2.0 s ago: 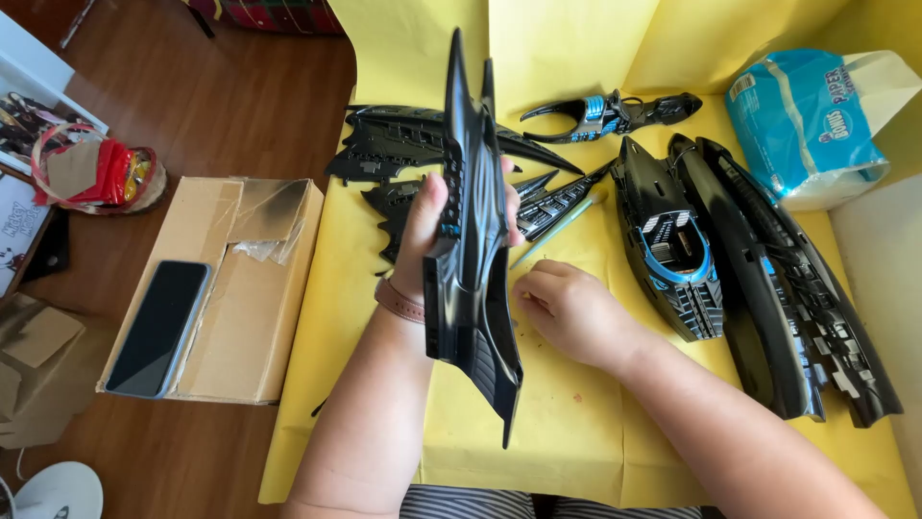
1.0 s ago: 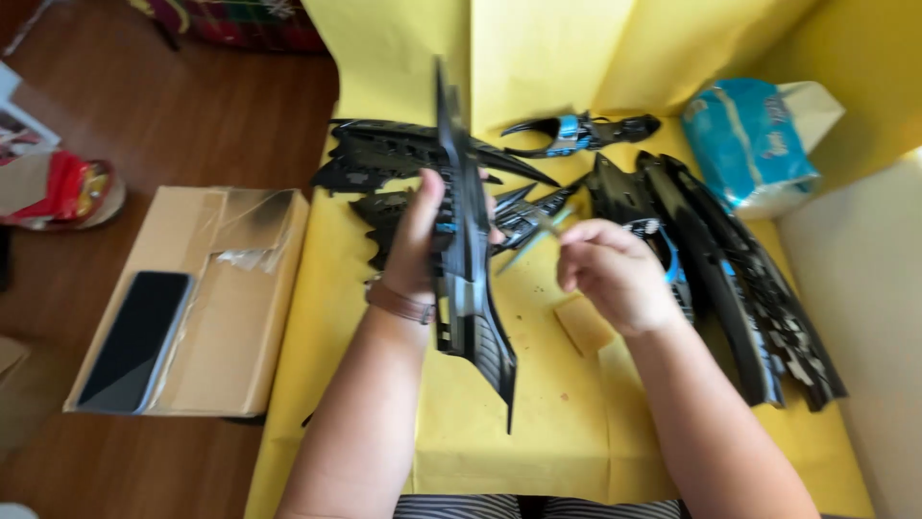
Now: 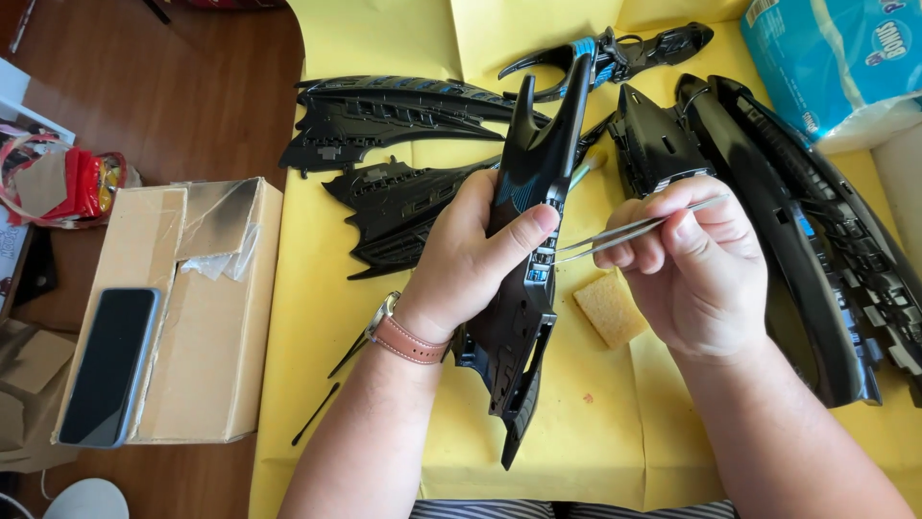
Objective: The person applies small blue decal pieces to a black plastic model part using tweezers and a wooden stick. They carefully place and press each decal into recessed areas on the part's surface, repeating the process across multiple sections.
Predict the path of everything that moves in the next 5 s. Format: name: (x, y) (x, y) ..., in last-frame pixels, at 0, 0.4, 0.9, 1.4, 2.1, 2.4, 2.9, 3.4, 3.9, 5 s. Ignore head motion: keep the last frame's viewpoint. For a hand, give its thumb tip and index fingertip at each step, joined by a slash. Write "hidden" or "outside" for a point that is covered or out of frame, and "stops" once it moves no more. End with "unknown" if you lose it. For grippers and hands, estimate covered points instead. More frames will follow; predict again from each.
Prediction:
silver curved tweezers: (638, 228) (640, 212) (644, 235) (635, 252) (639, 268) (638, 277) (634, 286) (633, 298) (630, 299) (636, 289)
left hand: (551, 212)/(530, 205) (555, 216)/(537, 208) (560, 218)/(546, 215) (557, 218)/(547, 218) (557, 218)/(547, 216) (558, 218)/(549, 217) (558, 217)/(548, 218) (558, 217)/(544, 208) (557, 216)/(537, 212) (558, 219)/(536, 212)
right hand: (679, 222)/(659, 217) (668, 203)/(656, 193) (649, 243)/(641, 231) (633, 260)/(633, 248) (631, 275)/(626, 264) (631, 285)/(628, 273) (629, 293)/(625, 284) (627, 300)/(619, 291) (623, 299)/(617, 293) (625, 290)/(622, 285)

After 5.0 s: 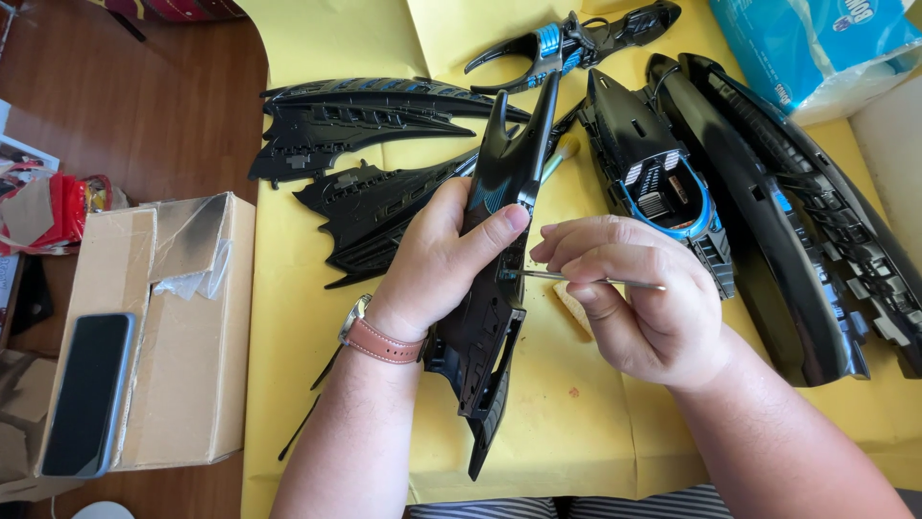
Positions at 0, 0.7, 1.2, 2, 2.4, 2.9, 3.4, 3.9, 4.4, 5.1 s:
black two-pronged plastic model part: (494, 274) (492, 273) (492, 272) (451, 234) (458, 231) (472, 210) (479, 199) stops
silver curved tweezers: (594, 280) (597, 242) (597, 243) (656, 206) (608, 254) (600, 250) (606, 246) (608, 248) (610, 248) (607, 256)
left hand: (521, 212)/(503, 206) (517, 207)/(501, 211) (520, 207)/(501, 211) (414, 220)/(446, 153) (425, 223)/(445, 169) (468, 209)/(453, 167) (479, 205)/(460, 174) (482, 202)/(460, 174) stops
right hand: (583, 282)/(580, 276) (598, 249)/(591, 242) (596, 249)/(589, 241) (668, 206)/(672, 204) (617, 262)/(586, 240) (576, 271)/(574, 240) (576, 267)/(580, 237) (572, 266)/(575, 242) (575, 266)/(579, 241) (568, 269)/(576, 250)

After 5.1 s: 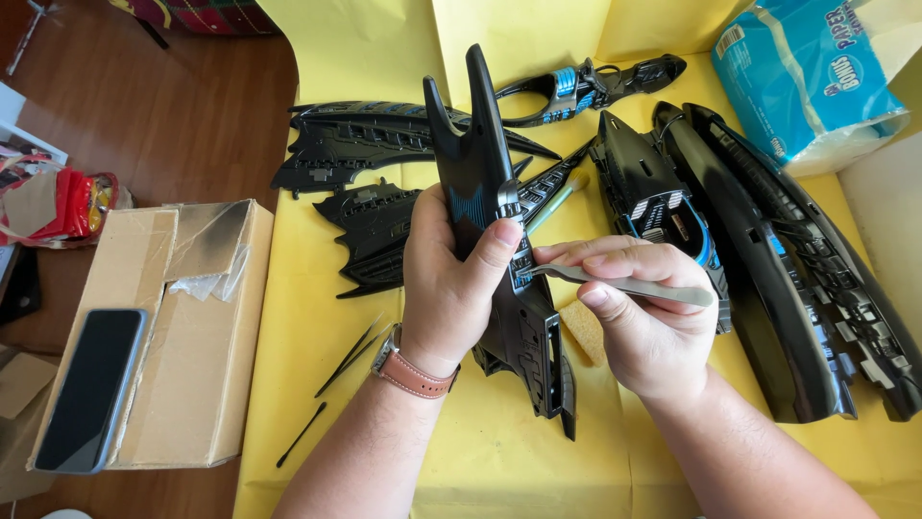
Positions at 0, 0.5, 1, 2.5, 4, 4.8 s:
silver curved tweezers: (622, 284) (621, 284) (629, 285) (629, 285) (627, 302) (620, 279)

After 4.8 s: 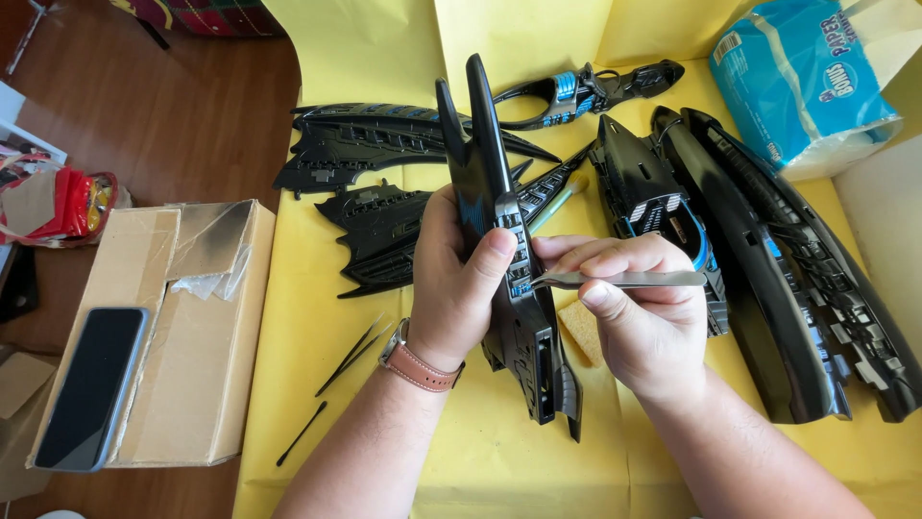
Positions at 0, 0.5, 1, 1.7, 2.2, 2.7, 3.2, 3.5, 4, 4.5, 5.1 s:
silver curved tweezers: (619, 280) (621, 281) (620, 273) (621, 273) (625, 275) (636, 293) (630, 279) (629, 275) (628, 273) (626, 274) (626, 297)

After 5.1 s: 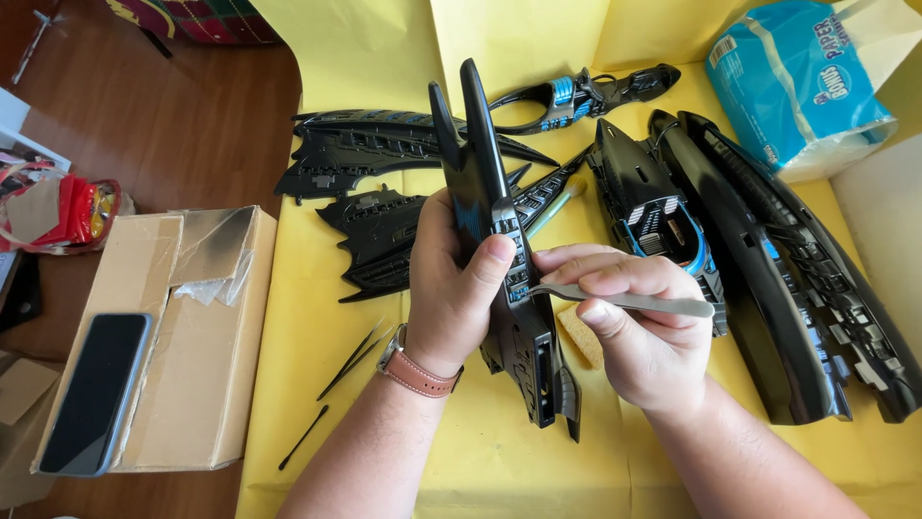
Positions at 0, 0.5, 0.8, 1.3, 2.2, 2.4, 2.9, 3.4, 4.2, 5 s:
black two-pronged plastic model part: (514, 249) (510, 241) (511, 238) (510, 235) (508, 228) (507, 229) (508, 227) (510, 256) (445, 260) (434, 252)
silver curved tweezers: (622, 300) (622, 280) (622, 301) (628, 305) (629, 306) (622, 309) (621, 308) (666, 258) (567, 261) (655, 282)
left hand: (502, 242)/(486, 204) (506, 236)/(487, 203) (509, 235)/(489, 206) (511, 229)/(490, 209) (513, 224)/(489, 210) (514, 224)/(488, 211) (514, 223)/(488, 210) (499, 229)/(482, 204) (432, 297)/(418, 174) (469, 311)/(401, 209)
right hand: (588, 311)/(594, 293) (599, 295)/(600, 275) (587, 311)/(591, 291) (587, 306)/(596, 293) (588, 308)/(596, 291) (584, 310)/(592, 294) (580, 307)/(589, 293) (644, 255)/(646, 248) (553, 263)/(545, 278) (680, 268)/(635, 278)

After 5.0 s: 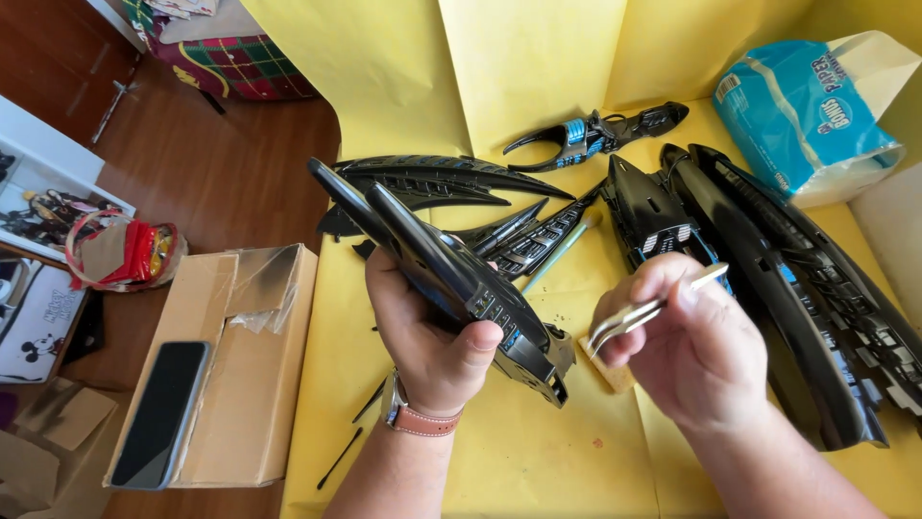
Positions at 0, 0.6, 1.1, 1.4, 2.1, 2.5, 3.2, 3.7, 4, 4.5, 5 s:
black two-pronged plastic model part: (458, 281) (449, 278) (450, 279) (459, 287) (463, 296) (457, 288) (455, 287) (457, 289) (456, 291) (455, 286) (399, 284)
silver curved tweezers: (657, 306) (609, 319) (607, 315) (609, 312) (604, 315) (607, 312) (604, 312) (602, 314) (597, 310) (600, 311) (627, 255)
left hand: (488, 332)/(430, 245) (490, 322)/(431, 262) (490, 323)/(431, 272) (500, 342)/(432, 252) (505, 355)/(435, 249) (503, 347)/(433, 252) (504, 346)/(435, 254) (503, 347)/(433, 254) (505, 350)/(432, 250) (500, 338)/(430, 247) (315, 255)/(381, 194)
right hand: (678, 292)/(639, 302) (628, 329)/(600, 313) (622, 324)/(595, 309) (622, 315)/(596, 308) (616, 315)/(588, 313) (623, 312)/(595, 305) (619, 313)/(592, 310) (617, 314)/(589, 308) (609, 307)/(580, 309) (620, 308)/(588, 308) (616, 252)/(605, 256)

